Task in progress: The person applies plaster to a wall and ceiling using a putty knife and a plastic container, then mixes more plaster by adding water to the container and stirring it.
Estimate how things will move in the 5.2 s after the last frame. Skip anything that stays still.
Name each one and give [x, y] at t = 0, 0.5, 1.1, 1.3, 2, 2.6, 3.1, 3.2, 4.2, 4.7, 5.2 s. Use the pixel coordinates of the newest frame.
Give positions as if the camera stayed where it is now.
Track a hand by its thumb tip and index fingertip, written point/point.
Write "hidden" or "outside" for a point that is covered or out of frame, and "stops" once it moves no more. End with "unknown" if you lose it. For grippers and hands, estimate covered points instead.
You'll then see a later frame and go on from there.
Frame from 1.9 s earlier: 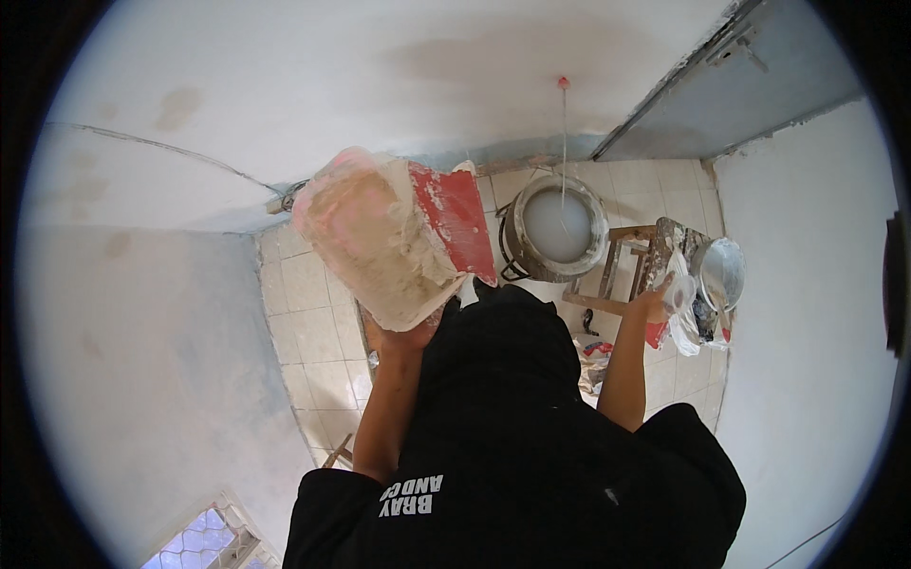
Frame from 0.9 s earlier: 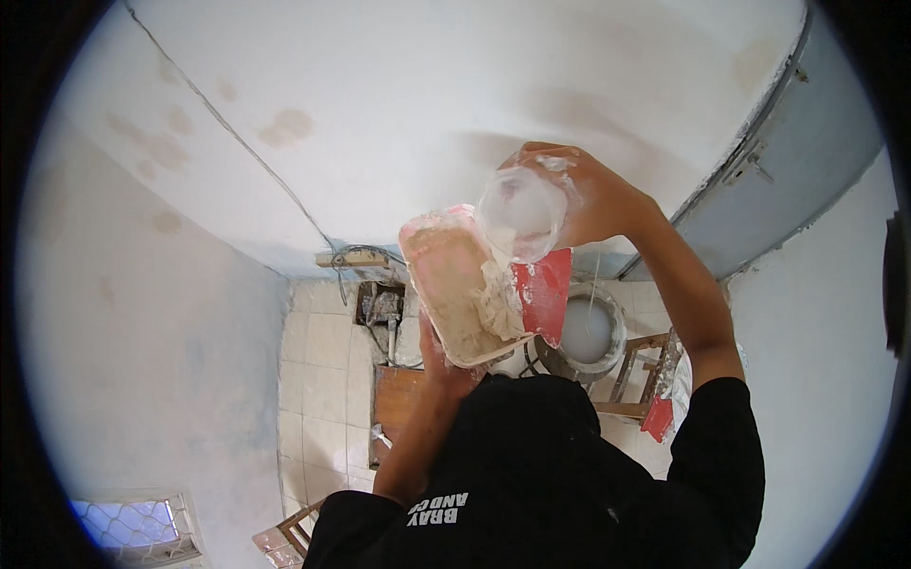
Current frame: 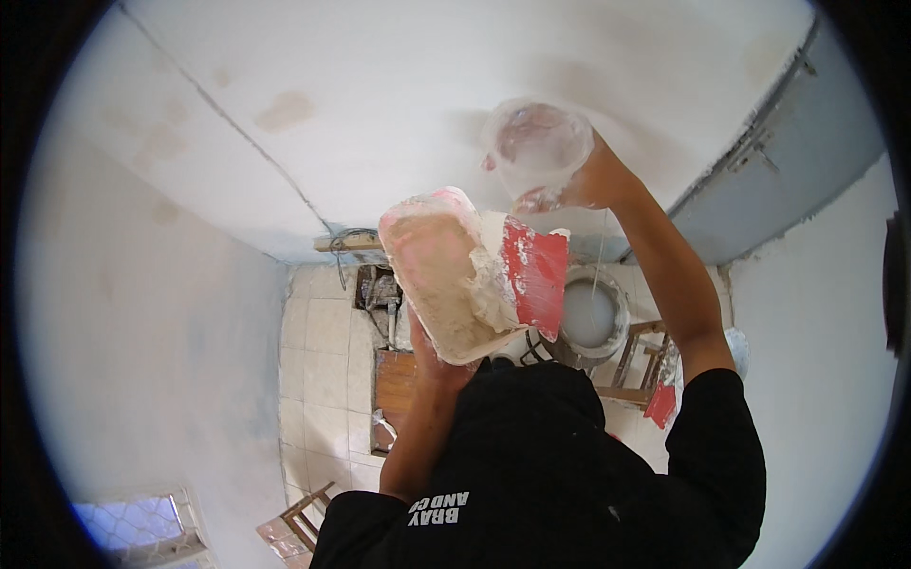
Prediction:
pink plastic plaster tub: [444, 277] [458, 273] [461, 273] [461, 273] [465, 272] [468, 271] [474, 263] [468, 261] [460, 272] [444, 276] [440, 281]
wide red putty knife: [530, 276] [546, 291] [552, 288] [552, 290] [555, 290] [558, 287] [558, 282] [551, 279] [516, 292] [505, 298] [503, 305]
clear plastic cup: [538, 151] [525, 195] [517, 209] [515, 212] [513, 213] [513, 213] [554, 159] [564, 140] [692, 378] [680, 382] [682, 378]
left hand: [417, 299]/[455, 272] [426, 284]/[472, 263] [426, 282]/[476, 261] [424, 284]/[473, 261] [427, 281]/[475, 257] [428, 279]/[479, 258] [439, 277]/[489, 258] [456, 300]/[484, 262] [428, 303]/[481, 278] [423, 301]/[474, 282] [440, 327]/[469, 303]
right hand: [521, 220]/[496, 146] [534, 231]/[503, 162] [537, 229]/[499, 179] [536, 231]/[499, 181] [530, 234]/[493, 182] [531, 232]/[491, 183] [544, 206]/[549, 151] [543, 193]/[559, 137] [677, 371]/[693, 374] [664, 380]/[691, 384] [671, 386]/[704, 402]

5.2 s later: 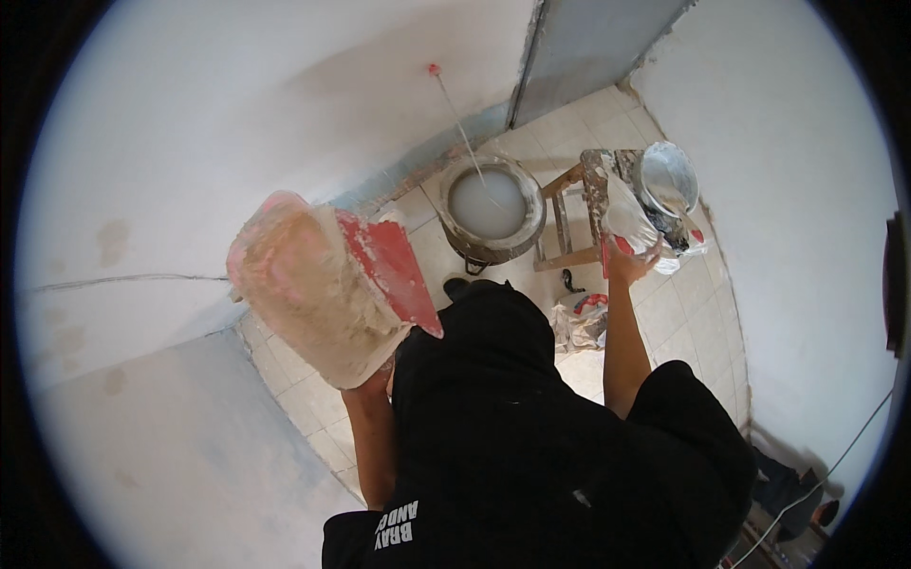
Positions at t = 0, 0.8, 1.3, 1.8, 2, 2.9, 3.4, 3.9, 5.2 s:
pink plastic plaster tub: [313, 290] [257, 345] [231, 356] [229, 361] [240, 362] [247, 363] stops
wide red putty knife: [383, 270] [266, 330] [212, 349] [268, 374] [264, 347] [262, 374] [241, 374] [250, 401] [234, 370]
left hand: [338, 332]/[354, 288] [295, 370]/[244, 351] [291, 367]/[226, 376] [298, 385]/[233, 393] [298, 380]/[234, 378] [321, 370]/[250, 411] unknown
right hand: [615, 233]/[659, 233] [299, 342]/[286, 323] [241, 343]/[220, 350] [304, 371]/[281, 366] [298, 362]/[282, 348] [278, 391]/[285, 377] [250, 379]/[252, 359] [291, 389]/[267, 383] [253, 383]/[253, 359]

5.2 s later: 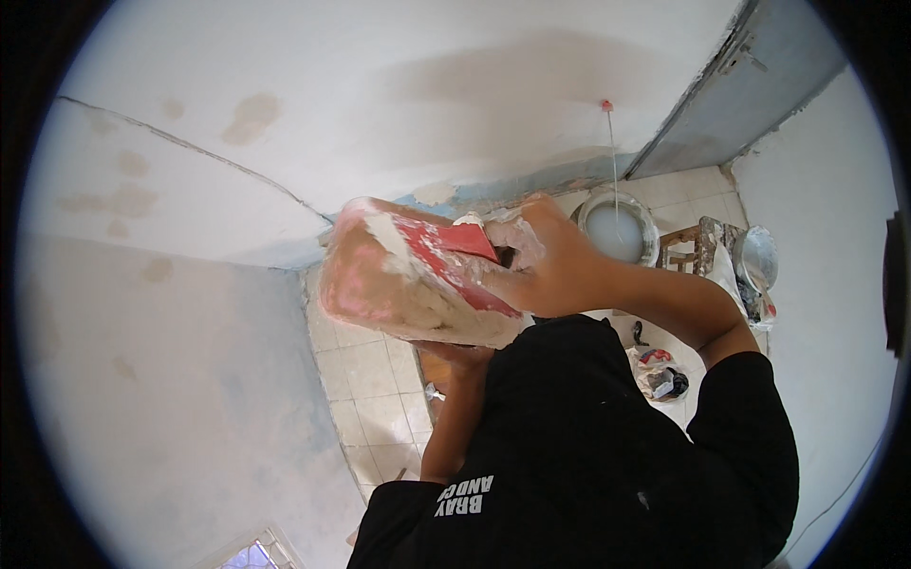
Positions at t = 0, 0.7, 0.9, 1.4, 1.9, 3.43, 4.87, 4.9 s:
pink plastic plaster tub: [406, 277] [412, 280] [420, 270] [408, 272] [406, 274] [405, 261] [368, 279] [368, 279]
wide red putty knife: [447, 256] [428, 260] [439, 262] [458, 257] [430, 260] [499, 280] [415, 245] [414, 245]
left hand: [496, 304]/[399, 316] [457, 323]/[385, 301] [489, 313]/[393, 333] [494, 303]/[390, 326] [472, 308]/[381, 301] [377, 305]/[405, 259] [370, 343]/[367, 289] [369, 344]/[367, 289]
right hand: [475, 272]/[471, 254] [491, 277]/[494, 260] [492, 298]/[500, 282] [482, 268]/[491, 253] [485, 287]/[470, 264] [568, 297]/[534, 274] [471, 294]/[451, 274] [470, 296]/[451, 278]

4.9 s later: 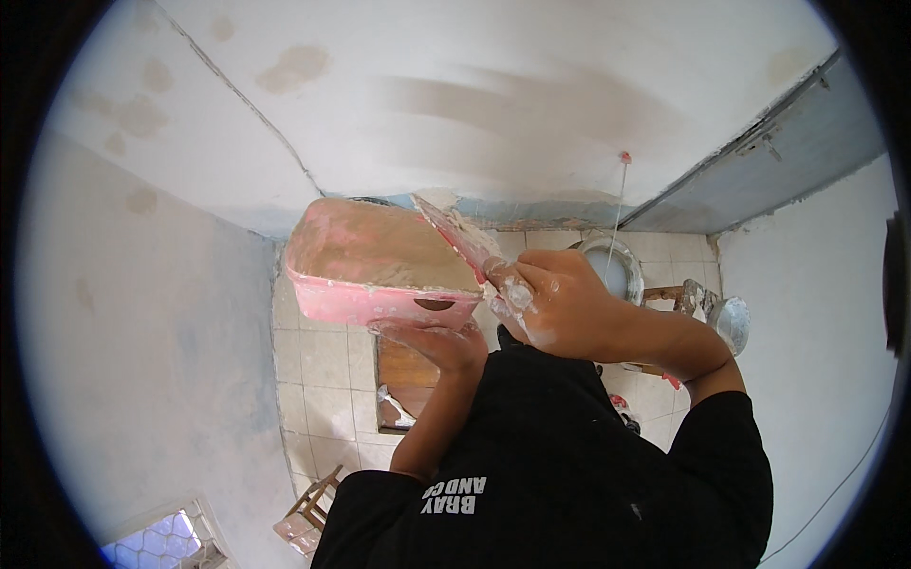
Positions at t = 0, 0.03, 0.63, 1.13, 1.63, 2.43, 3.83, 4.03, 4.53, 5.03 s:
pink plastic plaster tub: [384, 263] [383, 264] [365, 266] [350, 269] [340, 275] [421, 271] [445, 271] [451, 278] [463, 276] [458, 274]
wide red putty knife: [458, 239] [457, 239] [464, 264] [497, 288] [579, 165] [540, 248] [520, 225] [494, 239] [505, 232] [522, 246]
right hand: [500, 300]/[489, 276] [498, 302]/[488, 280] [512, 324]/[507, 301] [532, 326]/[529, 308] [601, 175]/[594, 159] [574, 270]/[568, 235] [540, 227]/[535, 223] [536, 260]/[525, 233] [536, 260]/[532, 234] [544, 272]/[543, 253]

